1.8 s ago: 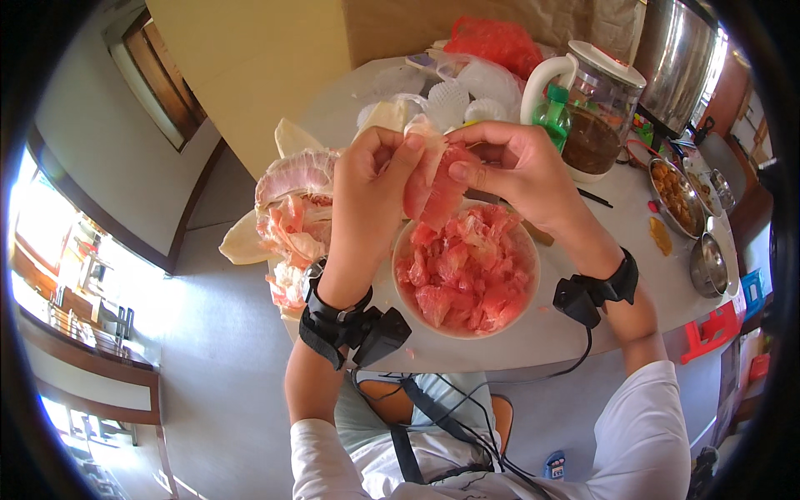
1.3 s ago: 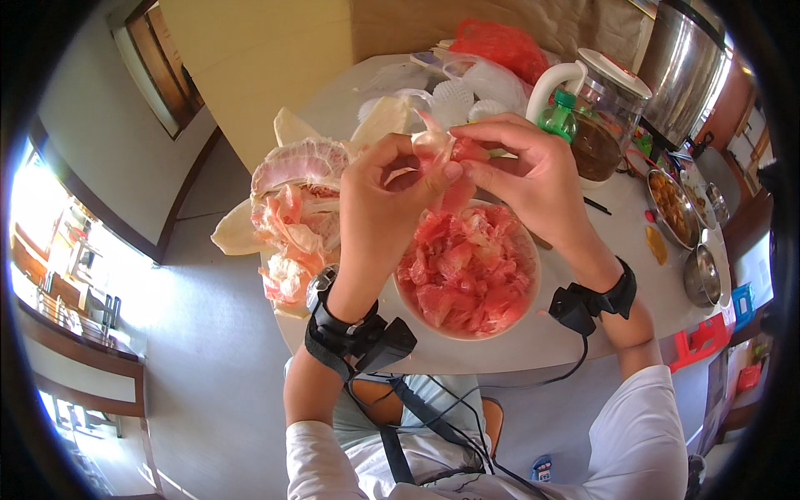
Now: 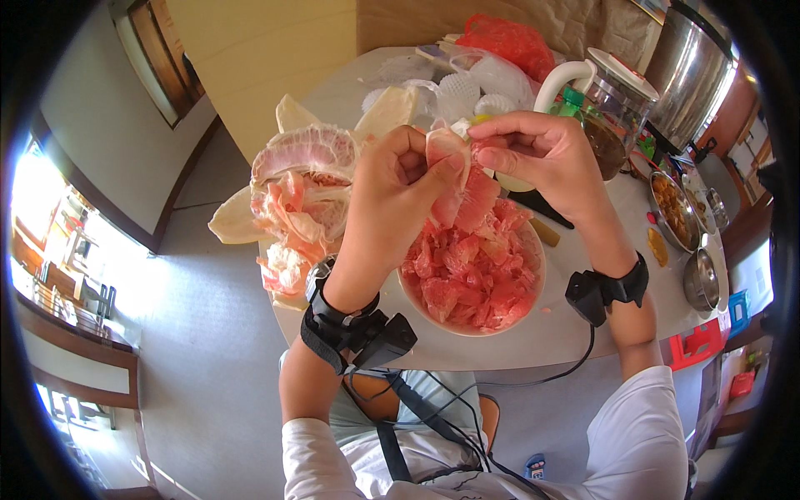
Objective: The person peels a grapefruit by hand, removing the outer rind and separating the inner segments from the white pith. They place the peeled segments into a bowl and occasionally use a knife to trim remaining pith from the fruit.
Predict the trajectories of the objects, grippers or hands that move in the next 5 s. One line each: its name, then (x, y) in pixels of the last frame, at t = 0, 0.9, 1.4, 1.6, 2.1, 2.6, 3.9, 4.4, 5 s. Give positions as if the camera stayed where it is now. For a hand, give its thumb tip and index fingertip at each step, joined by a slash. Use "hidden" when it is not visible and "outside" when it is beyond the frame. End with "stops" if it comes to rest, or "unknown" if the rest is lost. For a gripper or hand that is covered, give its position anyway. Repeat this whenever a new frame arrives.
pink grapefruit segment: (460, 179) (452, 160) (452, 151) (451, 151) (458, 151) (457, 149) (390, 131) (415, 139) (434, 182)
left hand: (456, 159)/(447, 164) (470, 171)/(442, 164) (462, 169)/(442, 160) (457, 171)/(441, 156) (463, 172)/(436, 173) (451, 167)/(431, 177) (377, 114)/(376, 106) (411, 129)/(405, 134) (421, 143)/(411, 157)
right hand: (479, 170)/(468, 134) (484, 167)/(479, 141) (477, 170)/(481, 150) (481, 163)/(474, 150) (491, 144)/(474, 147) (490, 144)/(473, 144) (484, 162)/(462, 156) (473, 211)/(464, 200) (473, 157)/(466, 144)

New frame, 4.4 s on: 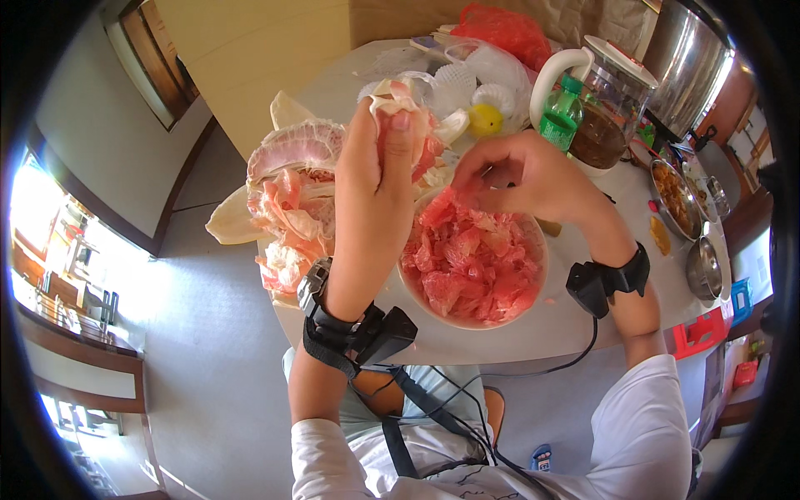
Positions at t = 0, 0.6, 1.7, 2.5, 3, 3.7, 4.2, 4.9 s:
pink grapefruit segment: (410, 131) (432, 175) (439, 184) (447, 223) (438, 209) (437, 198) (430, 186) (461, 162)
left hand: (405, 121)/(400, 127) (416, 135)/(407, 149) (424, 130)/(421, 126) (459, 173)/(455, 151) (443, 160)/(440, 144) (432, 145)/(430, 134) (412, 133)/(414, 128) (437, 137)/(441, 131)
right hand: (472, 203)/(463, 192) (470, 148)/(462, 135) (467, 196)/(449, 154) (483, 215)/(468, 195) (497, 232)/(487, 205) (489, 192)/(492, 175) (486, 207)/(487, 192) (476, 178)/(473, 145)

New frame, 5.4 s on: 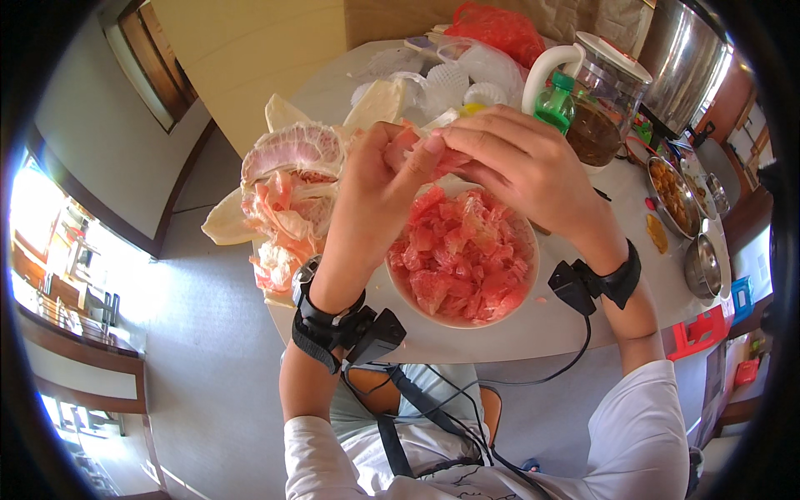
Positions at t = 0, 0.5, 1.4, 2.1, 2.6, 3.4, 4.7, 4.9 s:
pink grapefruit segment: (425, 152) (453, 124) (463, 113) (463, 123) (464, 134) (475, 126) (459, 127) (460, 127)
left hand: (428, 143)/(424, 146) (428, 139)/(413, 139) (433, 135)/(434, 116) (435, 165)/(432, 160) (436, 159)/(434, 143) (438, 137)/(426, 130) (436, 153)/(428, 142) (438, 155)/(425, 149)
right hand: (466, 168)/(449, 133) (491, 118)/(461, 95) (491, 102)/(467, 82) (479, 127)/(464, 99) (485, 132)/(471, 96) (509, 116)/(482, 83) (483, 118)/(459, 97) (474, 130)/(459, 101)

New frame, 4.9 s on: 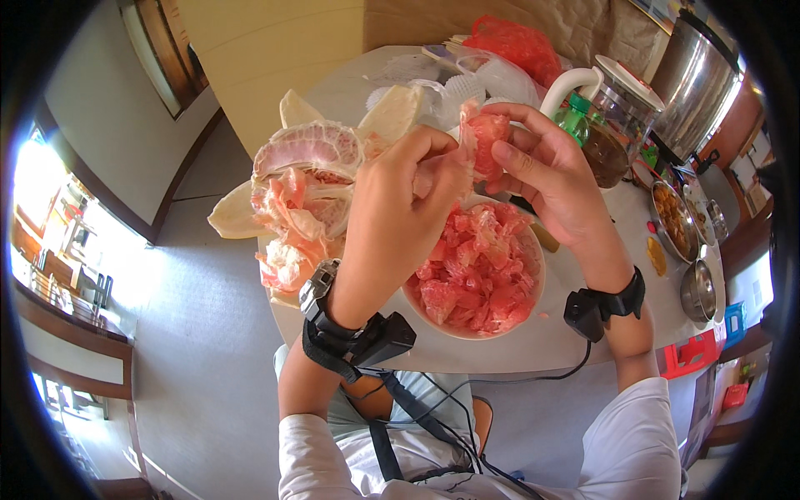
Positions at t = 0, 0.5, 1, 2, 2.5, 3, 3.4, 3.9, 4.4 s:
pink grapefruit segment: (484, 141) (488, 149) (482, 151) (475, 132) (479, 126) (483, 130) (484, 133) (470, 145) (467, 150)
left hand: (461, 167)/(448, 160) (481, 188)/(470, 176) (480, 166)/(477, 180) (458, 143)/(465, 162) (464, 162)/(438, 142) (462, 169)/(453, 148) (460, 170)/(458, 151) (468, 151)/(442, 113) (454, 150)/(459, 128)
right hand: (499, 146)/(483, 115) (492, 156)/(480, 130) (507, 147)/(472, 137) (507, 148)/(484, 107) (501, 153)/(498, 103) (497, 163)/(494, 111) (494, 163)/(490, 116) (505, 163)/(503, 102) (514, 140)/(496, 127)

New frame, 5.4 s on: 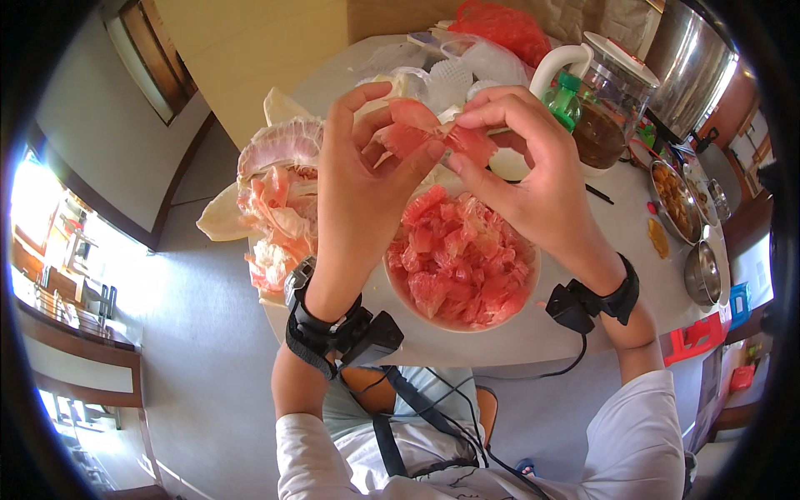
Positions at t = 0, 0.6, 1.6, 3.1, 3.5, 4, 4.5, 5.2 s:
pink grapefruit segment: (435, 135) (451, 153) (457, 156) (467, 189) (463, 159) (406, 153) (441, 165) (428, 152)
translucent grapefruit membrane: hidden hidden hidden (509, 182) (508, 144) (509, 140) (479, 224) (483, 221)
left hand: (446, 150)/(394, 95) (464, 172)/(445, 132) (466, 176)/(450, 126) (441, 214)/(444, 146) (448, 180)/(446, 127) (363, 154)/(372, 104) (395, 134)/(422, 106) (449, 161)/(417, 120)
right hand: (461, 159)/(467, 122) (482, 149)/(484, 136) (483, 130)/(483, 134) (499, 160)/(500, 180) (483, 150)/(495, 162) (494, 120)/(510, 134) (456, 190)/(455, 159) (447, 200)/(449, 129)

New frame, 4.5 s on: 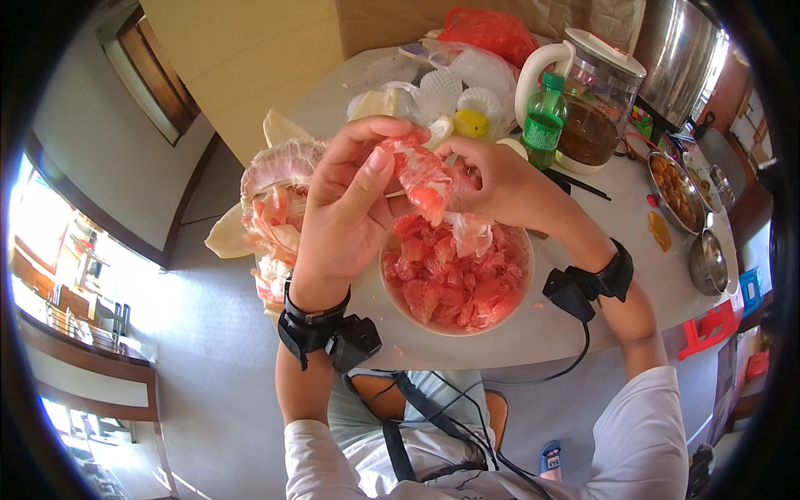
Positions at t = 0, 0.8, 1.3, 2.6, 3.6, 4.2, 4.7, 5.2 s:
pink grapefruit segment: (419, 177) (408, 166) (429, 165) (446, 158) (424, 162) (432, 151) (427, 168) (435, 167)
knife with a wooden handle: hidden hidden hidden hidden (511, 226) (511, 226) (524, 216) (521, 149)
left hand: (373, 153)/(397, 123) (427, 173)/(395, 137) (444, 168)/(427, 148) (444, 177)/(423, 143) (420, 164)/(415, 145) (424, 174)/(425, 137) (429, 193)/(418, 149) (443, 196)/(432, 152)
right hand: (444, 199)/(443, 169) (429, 209)/(426, 142) (448, 161)/(447, 137) (465, 121)/(440, 159) (441, 160)/(427, 147) (454, 163)/(442, 146) (524, 205)/(525, 198) (539, 174)/(537, 159)

